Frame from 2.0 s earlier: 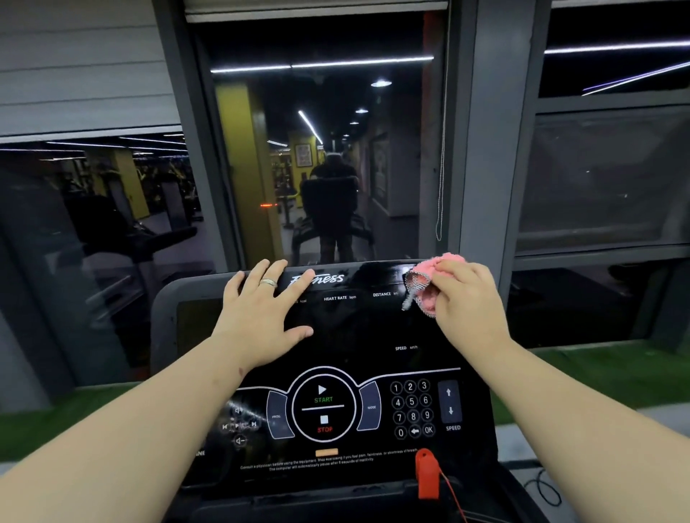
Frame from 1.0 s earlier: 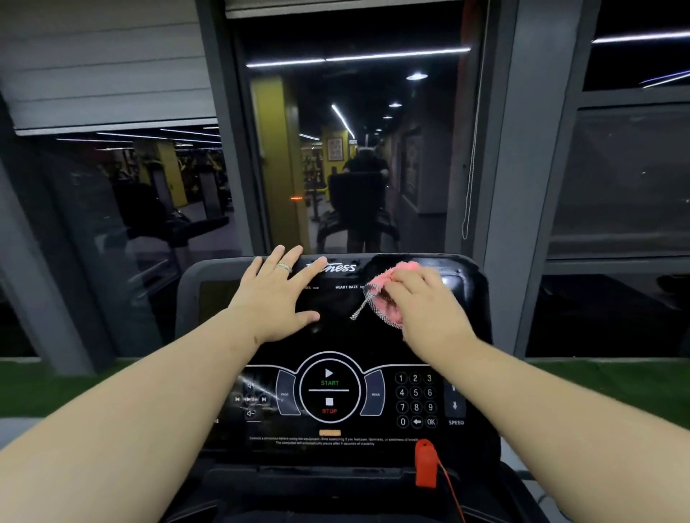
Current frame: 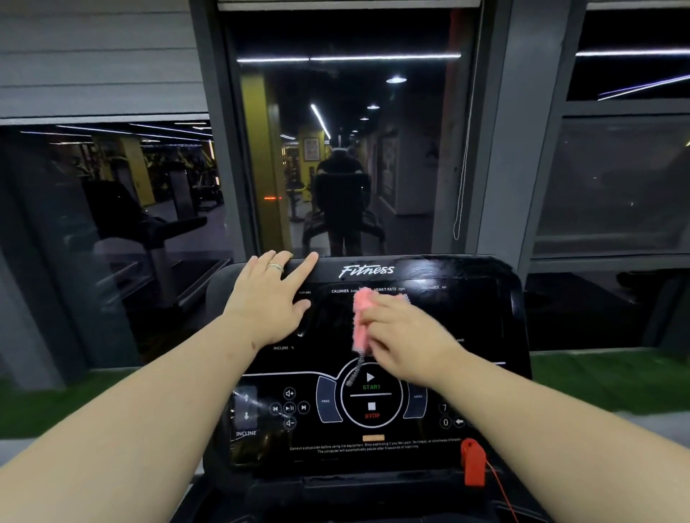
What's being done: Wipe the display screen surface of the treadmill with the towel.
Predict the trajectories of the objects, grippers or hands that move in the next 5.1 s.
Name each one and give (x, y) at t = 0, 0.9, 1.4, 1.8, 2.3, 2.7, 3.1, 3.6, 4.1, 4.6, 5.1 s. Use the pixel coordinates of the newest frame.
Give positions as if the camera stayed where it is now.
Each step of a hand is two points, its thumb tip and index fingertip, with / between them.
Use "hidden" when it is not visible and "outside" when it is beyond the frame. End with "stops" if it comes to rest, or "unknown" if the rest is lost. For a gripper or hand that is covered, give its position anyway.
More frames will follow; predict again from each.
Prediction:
pink towel: (362, 320) (423, 301) (368, 310) (406, 298) (473, 290) (373, 318) (371, 312) (359, 312) (369, 337) (368, 336) (386, 325)
right hand: (378, 341)/(374, 342) (432, 317)/(431, 322) (394, 317)/(372, 313) (418, 312)/(414, 292) (484, 294)/(481, 275) (391, 311)/(373, 299) (384, 324)/(364, 307) (379, 308)/(356, 301) (383, 343)/(375, 354) (384, 338)/(373, 349) (398, 318)/(384, 302)

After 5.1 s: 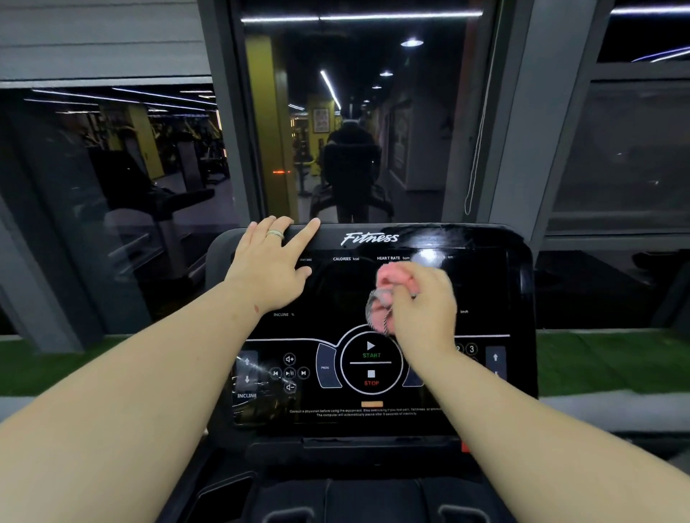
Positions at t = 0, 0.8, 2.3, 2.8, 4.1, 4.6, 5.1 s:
pink towel: (388, 294) (357, 298) (362, 288) (346, 285) (358, 289) (370, 259) (345, 260)
left hand: (310, 262)/(312, 214) (366, 261)/(360, 231) (308, 215)/(305, 236) (319, 250)/(322, 247) (329, 289)/(336, 265) (325, 218)/(336, 232) (354, 197)/(360, 225)
right hand: (401, 287)/(387, 270) (367, 251)/(348, 248) (399, 215)/(378, 221) (426, 181)/(408, 193) (394, 249)/(381, 208) (406, 226)/(432, 236) (350, 225)/(342, 250)

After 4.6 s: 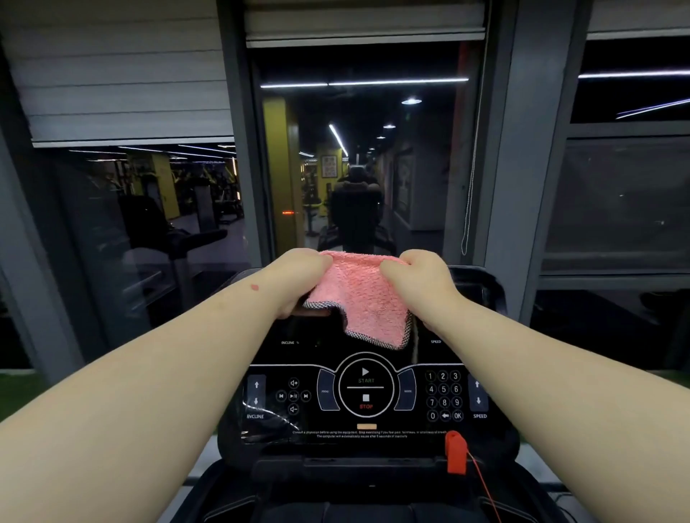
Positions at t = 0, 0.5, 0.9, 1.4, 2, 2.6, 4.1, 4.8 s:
pink towel: (361, 293) (340, 294) (355, 302) (484, 284) (421, 293) (371, 322) (354, 301) (341, 316)
left hand: (325, 261)/(334, 272) (348, 245)/(353, 267) (374, 282)/(375, 290) (353, 306)/(369, 267) (338, 318)/(356, 258) (339, 317)/(354, 258) (327, 304)/(345, 290) (312, 330)/(325, 314)
right hand: (389, 267)/(408, 276) (344, 267)/(337, 286) (364, 256)/(348, 283) (493, 284)/(465, 301) (433, 303)/(410, 285) (392, 335)/(366, 315) (371, 296)/(364, 286) (375, 265)/(374, 270)

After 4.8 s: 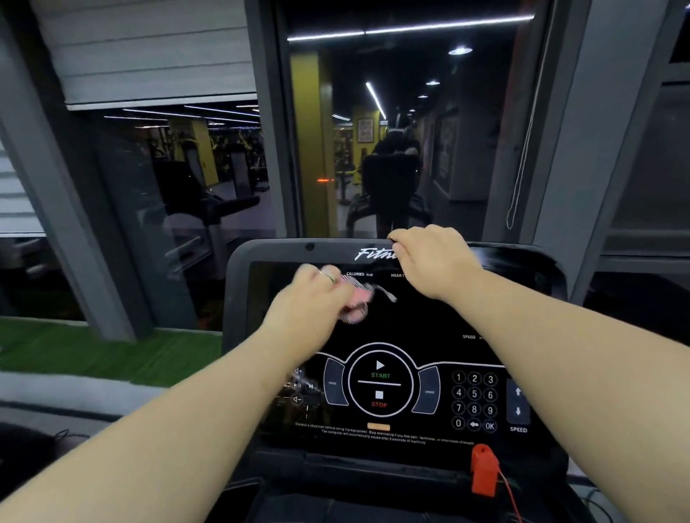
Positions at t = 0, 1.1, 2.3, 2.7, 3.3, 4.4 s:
pink towel: (355, 299) (340, 340) (375, 383) (357, 392) (315, 324) (336, 331)
left hand: (321, 314)/(336, 296) (315, 356)/(328, 346) (354, 407)/(366, 391) (331, 415)/(347, 390) (292, 346)/(298, 331) (324, 350)/(326, 332)

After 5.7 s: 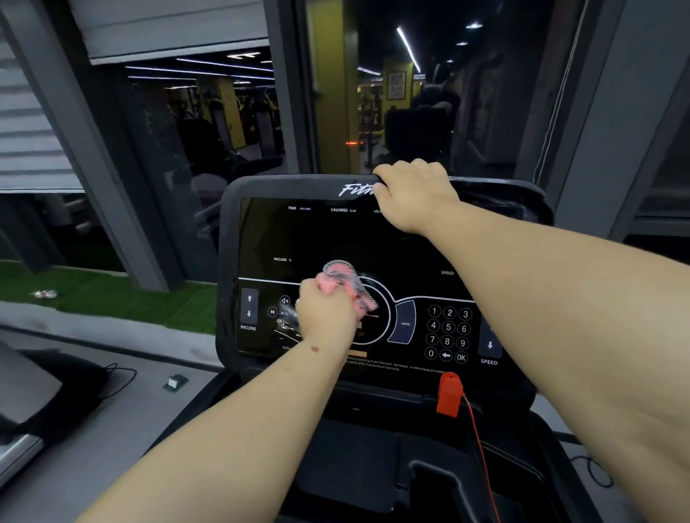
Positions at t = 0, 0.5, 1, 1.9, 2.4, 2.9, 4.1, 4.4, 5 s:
pink towel: (345, 285) (326, 278) (305, 247) (346, 244) (283, 258) (327, 285) (276, 261) (297, 235) (281, 256)
left hand: (333, 296)/(336, 287) (323, 284)/(326, 281) (294, 258)/(295, 243) (338, 254)/(347, 243) (276, 263)/(284, 254) (323, 286)/(327, 285) (239, 247)/(266, 197) (232, 237)/(271, 186) (242, 249)/(268, 177)
right hand: (379, 178)/(382, 180) (380, 179)/(382, 181) (379, 179)/(382, 178) (379, 182)/(382, 179) (378, 181)/(382, 178) (381, 181)/(385, 180) (287, 270)/(273, 267) (309, 244)/(298, 248) (295, 272)/(284, 274)

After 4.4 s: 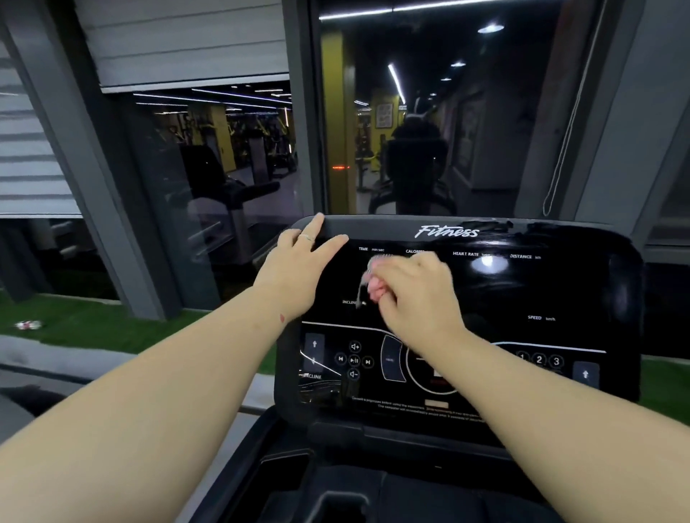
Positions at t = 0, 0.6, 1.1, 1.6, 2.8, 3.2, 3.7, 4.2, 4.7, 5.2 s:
pink towel: (376, 279) (351, 300) (378, 339) (494, 278) (488, 301) (487, 288) (433, 375) (427, 363) (464, 336) (494, 307)
left hand: (298, 280)/(343, 227) (307, 291)/(339, 218) (304, 279)/(338, 217) (406, 267)/(416, 208) (406, 268)/(416, 211) (380, 280)/(400, 229) stops
right hand: (391, 289)/(377, 293) (369, 317)/(354, 319) (392, 348)/(377, 352) (510, 296)/(484, 282) (508, 318)/(482, 300) (512, 308)/(481, 300) (440, 386)/(427, 389) (450, 374)/(419, 363) (465, 340)/(450, 336) (525, 304)/(511, 283)

